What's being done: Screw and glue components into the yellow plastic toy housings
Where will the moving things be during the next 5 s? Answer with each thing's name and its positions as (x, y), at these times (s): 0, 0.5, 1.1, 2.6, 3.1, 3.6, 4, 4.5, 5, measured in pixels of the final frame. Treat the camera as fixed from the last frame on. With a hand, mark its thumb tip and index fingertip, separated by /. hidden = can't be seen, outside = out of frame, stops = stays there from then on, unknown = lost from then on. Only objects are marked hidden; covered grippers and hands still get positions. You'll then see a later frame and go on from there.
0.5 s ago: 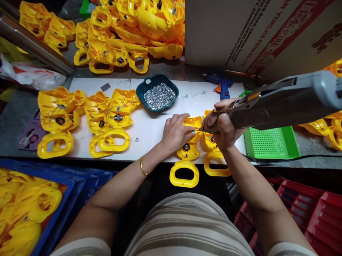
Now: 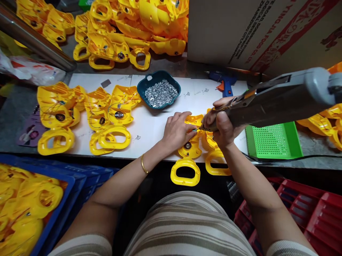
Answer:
grey electric screwdriver: (274, 102) (318, 111) outside hidden hidden outside outside outside outside
yellow toy housing with handle: (188, 148) (188, 148) (186, 147) (195, 139) stops
yellow toy housing with handle: (213, 144) (213, 144) (213, 144) (230, 142) (232, 142) (229, 142) (224, 141) (228, 139) (226, 139)
left hand: (195, 132)/(196, 129) (194, 131)/(192, 127) (189, 129)/(188, 127) (233, 122)/(228, 122) (241, 127)/(236, 125) (236, 124)/(238, 125) (233, 125)/(234, 126) (239, 125)/(238, 124) (234, 124)/(233, 121)

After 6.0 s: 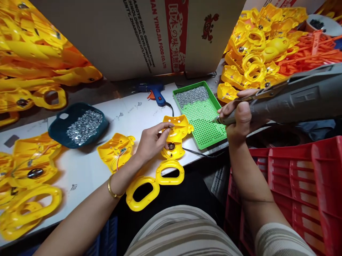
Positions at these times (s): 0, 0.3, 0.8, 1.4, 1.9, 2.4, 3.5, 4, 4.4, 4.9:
grey electric screwdriver: (289, 102) (273, 112) (261, 117) (255, 117) (238, 112) (225, 111) (230, 119) (235, 119) (235, 115) (231, 113)
yellow toy housing with handle: (173, 147) (170, 148) (171, 149) (169, 151) (166, 148) (166, 147) stops
right hand: (242, 104)/(242, 97) (250, 110)/(240, 104) (238, 115)/(229, 104) (220, 122)/(219, 108) (208, 116)/(205, 105) (204, 111)/(202, 104) (209, 117)/(208, 107) (212, 118)/(208, 109) (212, 115)/(208, 106) (207, 112)/(205, 102)

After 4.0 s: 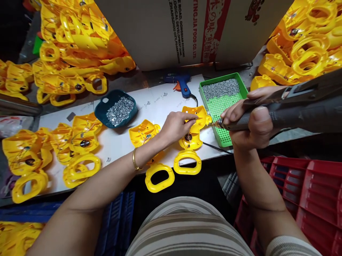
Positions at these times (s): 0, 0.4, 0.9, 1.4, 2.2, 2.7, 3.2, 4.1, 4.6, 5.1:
grey electric screwdriver: (297, 112) (298, 107) (296, 102) (260, 78) (248, 77) (236, 78) (227, 78) (316, 134) hidden hidden
yellow toy housing with handle: (151, 152) (151, 152) (151, 152) (151, 152) (151, 152) (151, 152) (151, 152) (153, 151) (152, 141) (152, 141)
left hand: (194, 120)/(199, 119) (192, 123)/(196, 116) (193, 121)/(195, 117) (192, 123)/(193, 120) (194, 123)/(194, 122) (193, 123)/(193, 122) (192, 123)/(192, 122) (161, 163)/(152, 141) (131, 131)/(130, 122) (132, 118)/(133, 116)
right hand: (260, 109)/(254, 99) (263, 105)/(255, 95) (258, 101)/(253, 89) (213, 96)/(213, 84) (205, 98)/(204, 89) unknown

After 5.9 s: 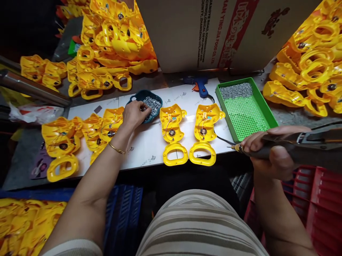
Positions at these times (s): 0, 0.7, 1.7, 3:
grey electric screwdriver: (305, 147) (286, 148) (273, 154) (276, 117)
left hand: (149, 109)/(147, 109) (199, 160)/(202, 157) (204, 161)/(209, 159) (208, 165)/(212, 158)
right hand: (274, 149)/(277, 133) (286, 150)/(269, 133) (263, 162)/(251, 149) (237, 125)/(237, 114)

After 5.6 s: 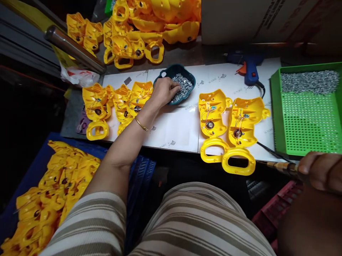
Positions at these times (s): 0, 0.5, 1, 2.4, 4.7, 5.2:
grey electric screwdriver: (321, 176) outside hidden hidden outside outside
left hand: (179, 88)/(178, 87) (222, 156)/(224, 153) (230, 169)/(233, 166) (229, 168)/(228, 167) (181, 92)/(182, 87) (180, 88)/(181, 86)

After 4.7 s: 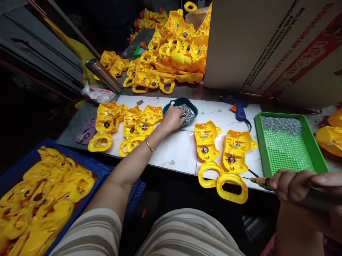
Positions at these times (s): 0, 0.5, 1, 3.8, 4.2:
grey electric screwdriver: (318, 196) (326, 203) (313, 193) (307, 169) (303, 169)
left hand: (186, 118)/(187, 114) (185, 115)/(186, 113) (215, 172)/(215, 170) (190, 118)/(184, 114) (190, 118)/(188, 117)
right hand: (332, 207)/(318, 187) (323, 216)/(308, 188) (291, 203)/(276, 175) (280, 171)/(276, 157) (283, 174)/(281, 157)

